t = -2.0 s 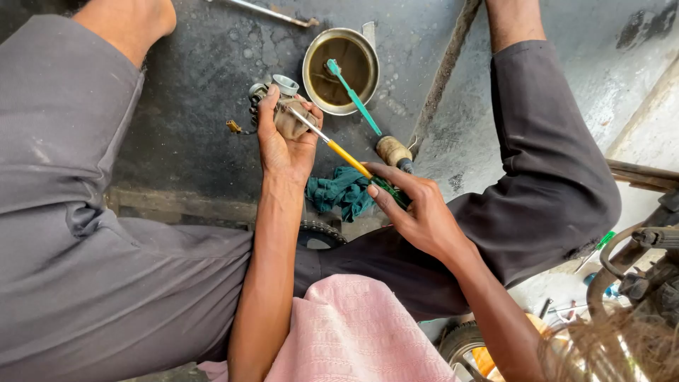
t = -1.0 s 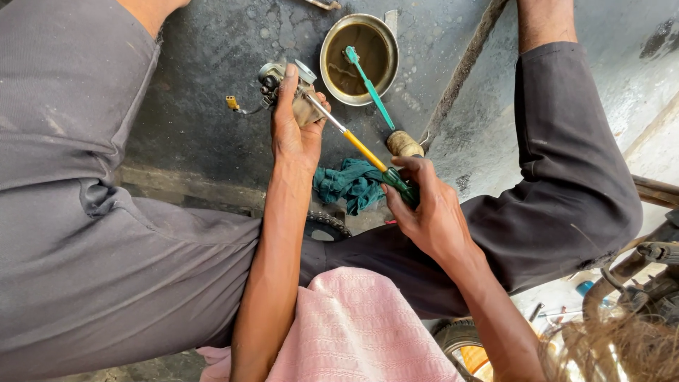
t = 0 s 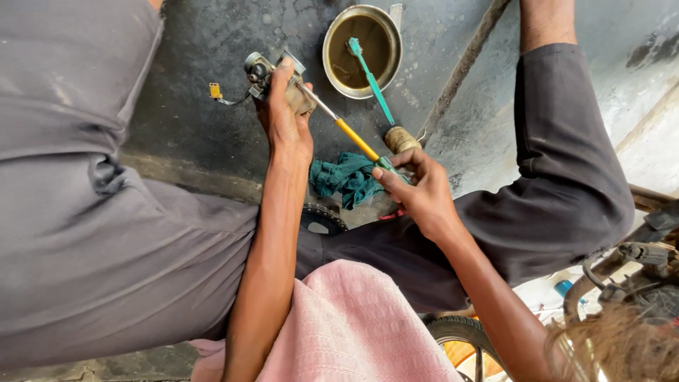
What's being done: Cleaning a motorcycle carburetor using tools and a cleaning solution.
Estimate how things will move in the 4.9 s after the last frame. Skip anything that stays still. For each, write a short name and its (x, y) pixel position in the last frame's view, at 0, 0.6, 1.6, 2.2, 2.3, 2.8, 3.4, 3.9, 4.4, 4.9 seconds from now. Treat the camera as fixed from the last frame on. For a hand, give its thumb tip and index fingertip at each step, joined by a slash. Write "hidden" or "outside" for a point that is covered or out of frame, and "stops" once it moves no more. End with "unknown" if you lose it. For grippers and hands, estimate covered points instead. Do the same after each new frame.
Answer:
metal carburetor: (280, 83) (277, 87) (279, 93) (309, 122) (308, 123) (306, 125) (291, 142) stops
yellow and green screwdriver: (358, 141) (357, 142) (353, 144) (356, 152) (355, 155) (348, 159) (329, 184) stops
left hand: (284, 67)/(282, 67) (284, 69)/(267, 71) (287, 74)/(268, 80) (308, 97)/(311, 109) (308, 99)/(312, 110) (296, 99)/(307, 112) (292, 123)/(297, 144) (291, 128)/(279, 152) (290, 124)/(281, 141) (293, 124)/(276, 143)
right hand: (375, 174)/(384, 171) (369, 174)/(384, 166) (367, 178)/(379, 171) (368, 181)/(378, 170) (369, 185)/(378, 168) (364, 191)/(368, 170) (341, 216)/(344, 194) (335, 221)/(339, 200) (333, 219)/(335, 197) (334, 215)/(338, 197)

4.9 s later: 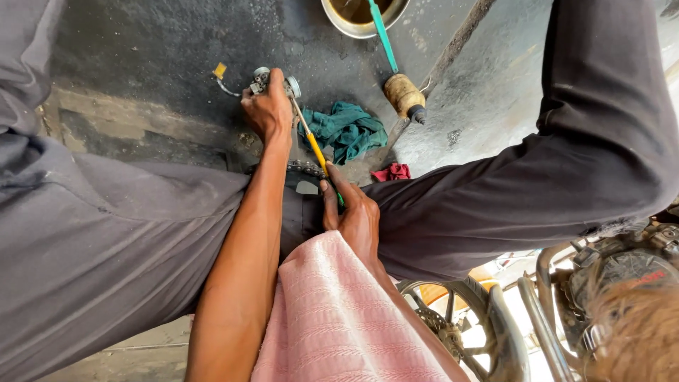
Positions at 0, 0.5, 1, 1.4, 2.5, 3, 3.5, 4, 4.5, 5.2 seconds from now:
metal carburetor: (274, 89) (273, 87) (271, 83) (270, 85) (269, 88) (268, 94) (282, 68) (338, 71) (337, 121) (365, 112)
yellow and green screwdriver: (317, 151) (315, 150) (317, 152) (318, 155) (311, 154) (310, 162) (361, 148) (452, 143) (517, 29) (503, 11)
left hand: (276, 68)/(255, 92) (274, 67)/(252, 92) (272, 63)/(259, 82) (269, 65)/(255, 93) (270, 70)/(251, 97) (268, 75)/(251, 93) (248, 28)/(278, 46) (298, 21)/(357, 29) (288, 62)/(370, 80) (316, 46)/(421, 63)
right hand: (324, 184)/(329, 162) (323, 183)/(328, 161) (324, 183)/(333, 167) (323, 183)/(334, 168) (317, 182)/(326, 166) (318, 183)/(326, 169) (364, 199)/(366, 177) (451, 204)/(442, 175) (477, 119)/(493, 79) (474, 95)/(486, 63)

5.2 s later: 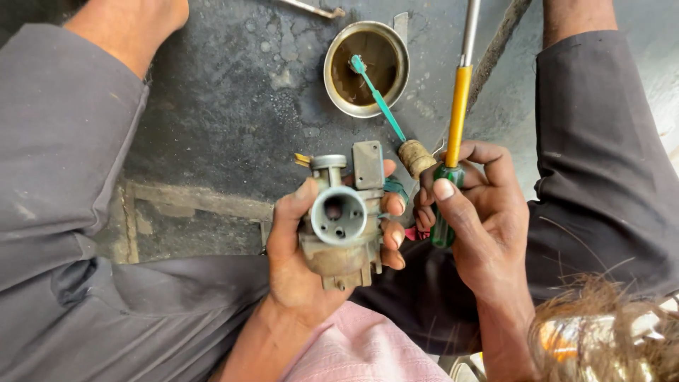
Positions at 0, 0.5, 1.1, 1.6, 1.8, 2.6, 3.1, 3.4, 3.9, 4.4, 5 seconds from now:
metal carburetor: (344, 218) (346, 223) (338, 198) (335, 190) (344, 196) (335, 191) (332, 190) (332, 196) (335, 207) (336, 216) (325, 216)
yellow and green screwdriver: (458, 117) (459, 132) (536, 172) (556, 155) (538, 152) (560, 150) (571, 172) (570, 189) (572, 183) (504, 186) (489, 168)
left hand: (302, 179)/(388, 172) (301, 206)/(389, 173) (295, 181)/(366, 149) (327, 208)/(354, 156) (352, 223)/(356, 161) (334, 212)/(340, 140) (321, 213)/(346, 141) (325, 215)/(345, 145) (314, 218)/(365, 158) (301, 224)/(374, 172) (279, 214)/(366, 167)
right hand: (443, 185)/(455, 154) (442, 181)/(448, 162) (531, 195)/(530, 281) (553, 174)/(556, 264) (532, 170)/(537, 257) (545, 167)/(556, 246) (525, 186)/(496, 207) (451, 214)/(490, 172) (457, 196)/(488, 153) (408, 202)/(414, 166) (409, 197)/(410, 164)

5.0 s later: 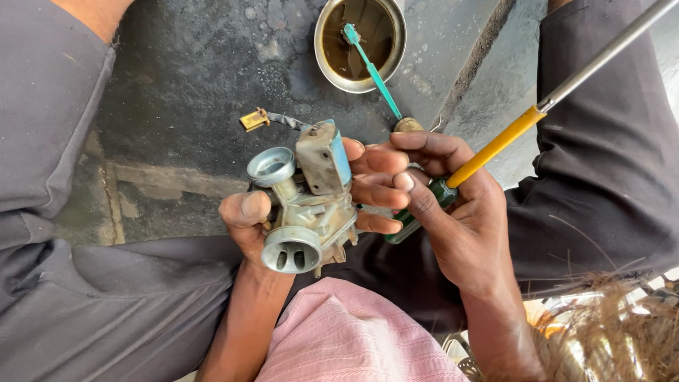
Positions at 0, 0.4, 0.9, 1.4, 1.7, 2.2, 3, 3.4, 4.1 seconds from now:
metal carburetor: (308, 202) (313, 207) (321, 209) (333, 213) (349, 226) (374, 257) (401, 309) (403, 314) (375, 210)
yellow and green screwdriver: (494, 146) (495, 149) (493, 156) (491, 166) (529, 139) (555, 144) (551, 140) (543, 139) (466, 148)
left hand: (253, 199)/(354, 145) (263, 207)/(364, 149) (279, 211)/(361, 139) (300, 227)/(374, 157) (350, 260)/(381, 169) (385, 305)/(413, 217) (412, 316)/(433, 245) (400, 321)/(421, 249) (429, 271)/(364, 133)
right hand: (403, 179)/(405, 142) (412, 175)/(405, 144) (397, 183)/(397, 175) (407, 177)/(412, 188) (456, 159)/(473, 126) (481, 153)/(469, 131) (481, 148)/(461, 126) (477, 146)/(452, 138) (450, 168)/(391, 159)

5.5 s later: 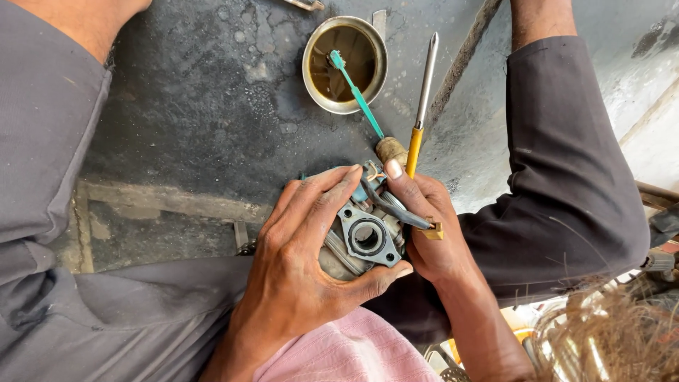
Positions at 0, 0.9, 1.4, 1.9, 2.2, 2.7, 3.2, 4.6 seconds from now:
metal carburetor: (364, 228) (362, 211) (259, 186) (276, 201) (272, 199) (278, 213) (294, 197) (352, 123)
yellow and green screwdriver: (414, 154) (434, 146) (356, 167) (257, 152) (258, 148) (258, 142) (263, 146) (263, 146)
dirty squeeze bottle with black nozzle: (392, 152) (392, 152) (392, 152) (392, 152) (392, 152) (392, 152) (388, 128) (445, 179)
left hand: (401, 270)/(354, 170) (403, 254)/(349, 147) (236, 183)/(247, 161) (249, 193)/(268, 180) (243, 183)/(264, 172) (251, 200)/(272, 191) (305, 205)/(276, 171) (364, 150)/(339, 88)
right hand: (399, 166)/(370, 189) (415, 161)/(383, 174) (354, 182)/(352, 176) (294, 175)/(289, 172) (285, 162)/(288, 150) (307, 137)/(308, 123) (341, 138)/(370, 131) (423, 222)/(511, 204)

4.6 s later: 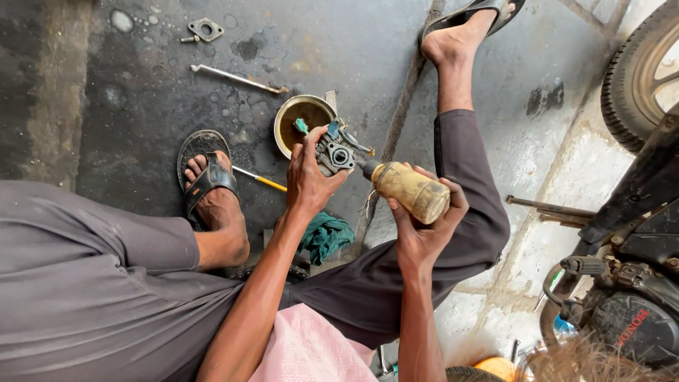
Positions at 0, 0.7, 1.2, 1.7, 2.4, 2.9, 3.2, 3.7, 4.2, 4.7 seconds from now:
metal carburetor: (336, 152) (334, 147) (336, 145) (336, 143) (336, 143) (322, 142) (325, 139) (328, 142) stops
dirty squeeze bottle with black nozzle: (410, 191) (402, 198) (394, 204) (378, 205) (389, 203) (412, 212) (397, 220) (396, 225) (388, 224) (401, 221)
left hand: (347, 172)/(326, 128) (345, 169)/(323, 119) (346, 167)/(322, 121) (343, 162)/(324, 122) (347, 165)/(323, 120) (309, 135)/(321, 135) (307, 130)/(333, 140) (316, 132)/(338, 139) (314, 132)/(337, 140) (309, 136)/(342, 139)
right hand: (389, 200)/(442, 178) (374, 209)/(428, 191) (362, 212)/(413, 202) (354, 216)/(391, 207) (357, 215)/(408, 200) (381, 224)/(435, 204) (367, 233)/(417, 213) (364, 235)/(413, 222) (357, 237)/(403, 221) (371, 234)/(422, 213)

